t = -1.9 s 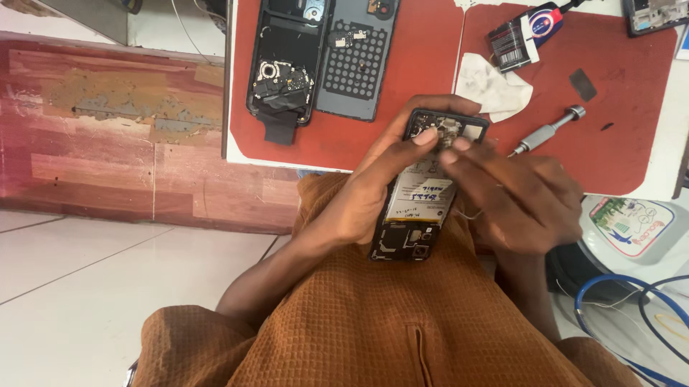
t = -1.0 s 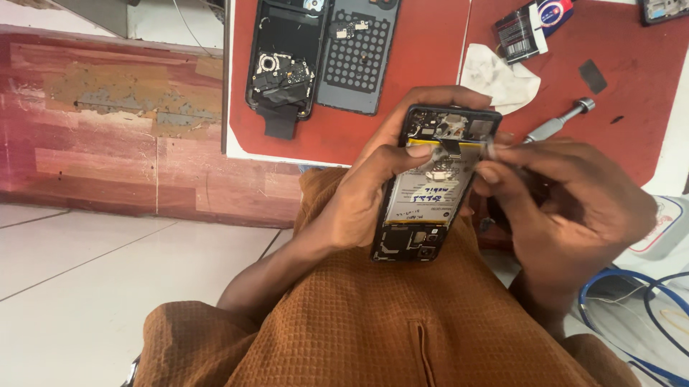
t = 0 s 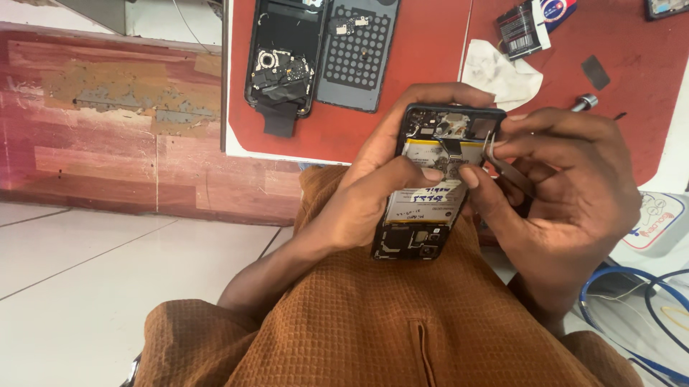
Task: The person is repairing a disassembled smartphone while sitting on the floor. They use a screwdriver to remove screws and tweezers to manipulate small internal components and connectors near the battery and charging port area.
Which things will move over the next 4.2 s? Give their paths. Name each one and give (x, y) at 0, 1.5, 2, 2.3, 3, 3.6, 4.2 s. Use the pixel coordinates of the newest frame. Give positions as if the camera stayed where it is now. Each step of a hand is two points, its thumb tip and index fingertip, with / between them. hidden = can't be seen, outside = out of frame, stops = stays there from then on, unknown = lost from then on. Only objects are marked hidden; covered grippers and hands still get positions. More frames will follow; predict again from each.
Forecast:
opened smartphone with exposed battery: (434, 183) (427, 174) (429, 175) (429, 176) (429, 177) (433, 162) (434, 141)
curved metal tweezers: (510, 172) (488, 147) (493, 153) (489, 150) (472, 149) (472, 152) (462, 144)
left hand: (425, 177)/(467, 104) (444, 149)/(452, 97) (444, 151)/(452, 99) (445, 147)/(454, 99) (450, 153)/(462, 105) (450, 154)/(460, 107) (441, 147)/(459, 105)
right hand: (470, 166)/(505, 147) (491, 150)/(507, 144) (482, 155)/(489, 148) (476, 153)/(491, 144) (466, 159)/(473, 143) (464, 161)/(470, 152) (455, 153)/(470, 141)

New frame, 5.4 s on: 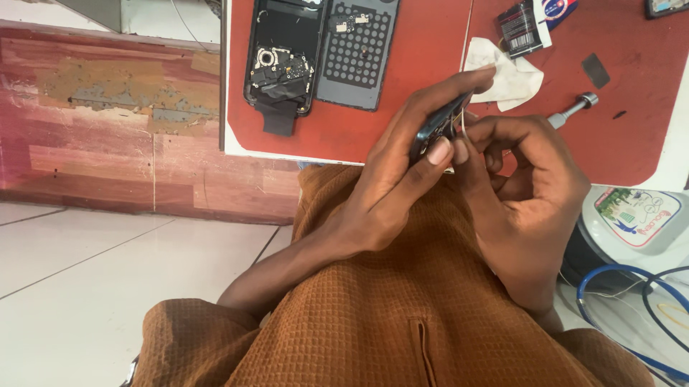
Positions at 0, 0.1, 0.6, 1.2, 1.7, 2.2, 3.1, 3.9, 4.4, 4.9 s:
opened smartphone with exposed battery: (436, 134) (436, 134) (431, 132) (429, 131) (428, 159) (436, 165) stops
curved metal tweezers: (474, 151) (476, 153) (474, 164) (469, 165) (479, 140) (478, 139) (482, 167) (477, 140) (481, 154) (484, 146)
left hand: (447, 147)/(460, 95) (445, 148)/(459, 96) (440, 139)/(460, 89) (435, 134)/(452, 94) (416, 122)/(451, 89) (431, 133)/(466, 95) (431, 124)/(464, 89) (433, 129)/(467, 94) (427, 122)/(460, 90) (431, 127)/(460, 95)
right hand: (458, 143)/(469, 142) (456, 142)/(470, 141) (453, 140)/(472, 127) (448, 139)/(468, 128) (475, 152)/(481, 146) (473, 150)/(481, 138) (455, 140)/(470, 133) (469, 147)/(478, 135) (456, 133)/(474, 126) (467, 131)/(487, 127)

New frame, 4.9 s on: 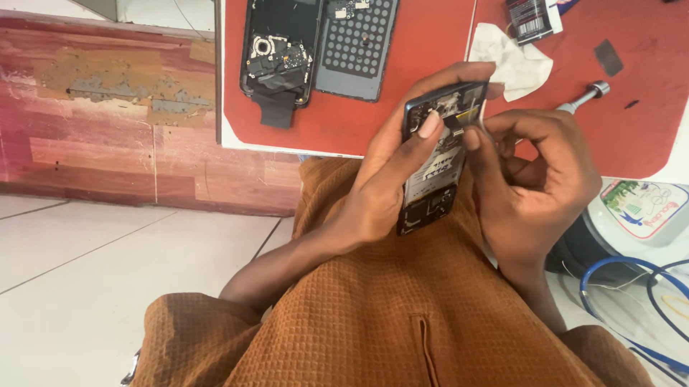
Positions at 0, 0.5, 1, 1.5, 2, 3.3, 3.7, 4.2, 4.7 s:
opened smartphone with exposed battery: (439, 158) (440, 160) (439, 162) (439, 163) (431, 159) (434, 152) (435, 154) (434, 139) (441, 129)
curved metal tweezers: (489, 140) (487, 138) (486, 135) (486, 135) (474, 138) (479, 123) (475, 123) (465, 115) (482, 105)
left hand: (434, 120)/(465, 86) (452, 143)/(465, 85) (451, 146)/(470, 88) (450, 145)/(466, 90) (449, 140)/(461, 90) (427, 123)/(460, 78) (418, 120)/(465, 83) (423, 126)/(460, 79) (427, 138)/(452, 82)
right hand: (472, 123)/(492, 120) (478, 142)/(491, 127) (480, 139)/(489, 126) (475, 138)/(487, 127) (465, 133)/(476, 132) (472, 128)/(482, 128) (469, 127)/(479, 124) (451, 126)/(467, 123) (471, 108)/(486, 112)

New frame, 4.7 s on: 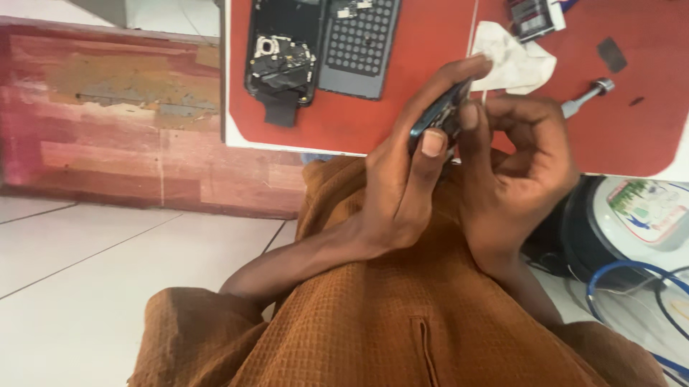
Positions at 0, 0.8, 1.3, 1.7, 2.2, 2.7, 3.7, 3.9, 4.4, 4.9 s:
opened smartphone with exposed battery: (441, 127) (459, 159) (449, 111) (454, 110) (464, 115) (456, 107) (455, 109) (454, 110) stops
curved metal tweezers: (483, 103) (577, 73) (579, 93) (480, 153) (466, 150) (456, 146) (453, 149) (443, 148) (411, 143) (409, 144)
left hand: (428, 136)/(453, 81) (353, 81)/(473, 45) (387, 49)/(437, 95) (399, 58)/(450, 83) (411, 64)/(466, 93) (408, 69)/(442, 100) (410, 67)/(438, 103) (408, 68)/(437, 101) (404, 74)/(432, 104) (404, 77)/(429, 107)
right hand: (472, 106)/(487, 111) (559, 78)/(565, 88) (540, 92)/(540, 74) (438, 148)/(452, 128) (415, 152)/(428, 124) (408, 149)/(423, 123) (407, 151)/(420, 131) (409, 148)/(424, 132) (408, 150)/(420, 135) (400, 154)/(415, 140)

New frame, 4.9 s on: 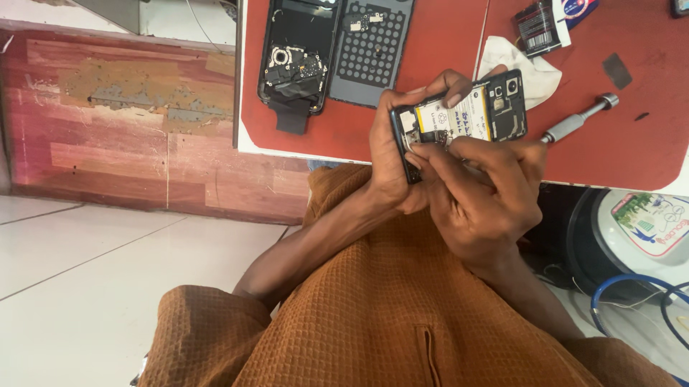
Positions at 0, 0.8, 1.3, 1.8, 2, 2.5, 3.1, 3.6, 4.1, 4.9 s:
opened smartphone with exposed battery: (460, 123) (460, 123) (461, 121) (460, 122) (459, 123) (449, 121) (430, 86) (437, 77) (445, 81) (443, 77)
curved metal tweezers: (418, 152) (442, 165) (423, 155) (417, 153) (416, 153) (472, 169) (636, 49) (649, 44) stops
silver precision screwdriver: (576, 120) (576, 120) (576, 120) (576, 120) (576, 120) (576, 120) (576, 120) (577, 101) (477, 125) (468, 137)
left hand: (415, 86)/(439, 115) (414, 90)/(443, 118) (414, 87)/(445, 118) (413, 92)/(439, 121) (414, 91)/(439, 121) (391, 101)/(442, 110) (407, 117)/outside (424, 71)/outside (430, 69)/(437, 9) (436, 56)/(477, 32)
right hand: (409, 161)/(424, 148) (416, 168)/(425, 149) (416, 163)/(427, 147) (413, 156)/(421, 144) (414, 167)/(423, 151) (454, 184)/(463, 180) (629, 44)/(646, 33) (605, 84)/(621, 77) (462, 138)/(550, 89) (453, 140)/(530, 105)

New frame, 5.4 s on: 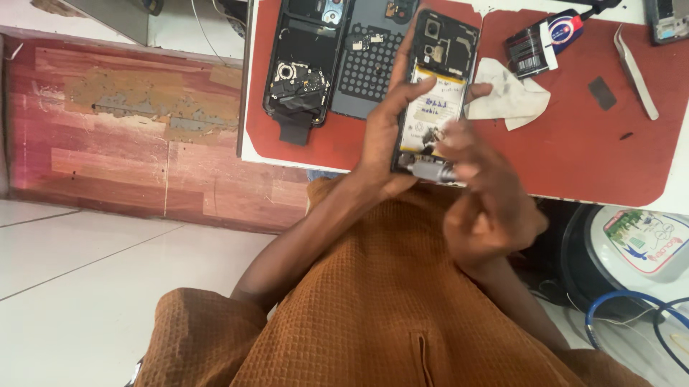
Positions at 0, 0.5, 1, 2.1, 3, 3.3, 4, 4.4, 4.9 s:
opened smartphone with exposed battery: (435, 100) (436, 100) (433, 99) (460, 229) (402, 98) (391, 96) (423, 97) (439, 105) (446, 111)
curved metal tweezers: (636, 73) (636, 73) (636, 73) (636, 73) (636, 73) (617, 61) (489, 182) (433, 192) (433, 188)
silver precision screwdriver: (441, 172) (439, 180) (437, 168) (414, 44) (462, 111) (442, 132) (442, 132) hidden hidden
left hand: (428, 83)/(428, 30) (430, 86)/(447, 46) (418, 96)/(416, 44) (450, 240)/(545, 166) (376, 67)/(424, 63) (366, 70)/(403, 43) (400, 58)/(429, 34) (410, 54)/(493, 52) (420, 63)/(485, 53)
right hand: (465, 164)/(465, 152) (442, 171)/(473, 154) (433, 182)/(487, 136) (423, 48)/(425, 32) (459, 118)/(478, 103) (583, 87)/(603, 73) (494, 169)/(507, 162) (442, 199)/(444, 179) (441, 197)/(437, 177)

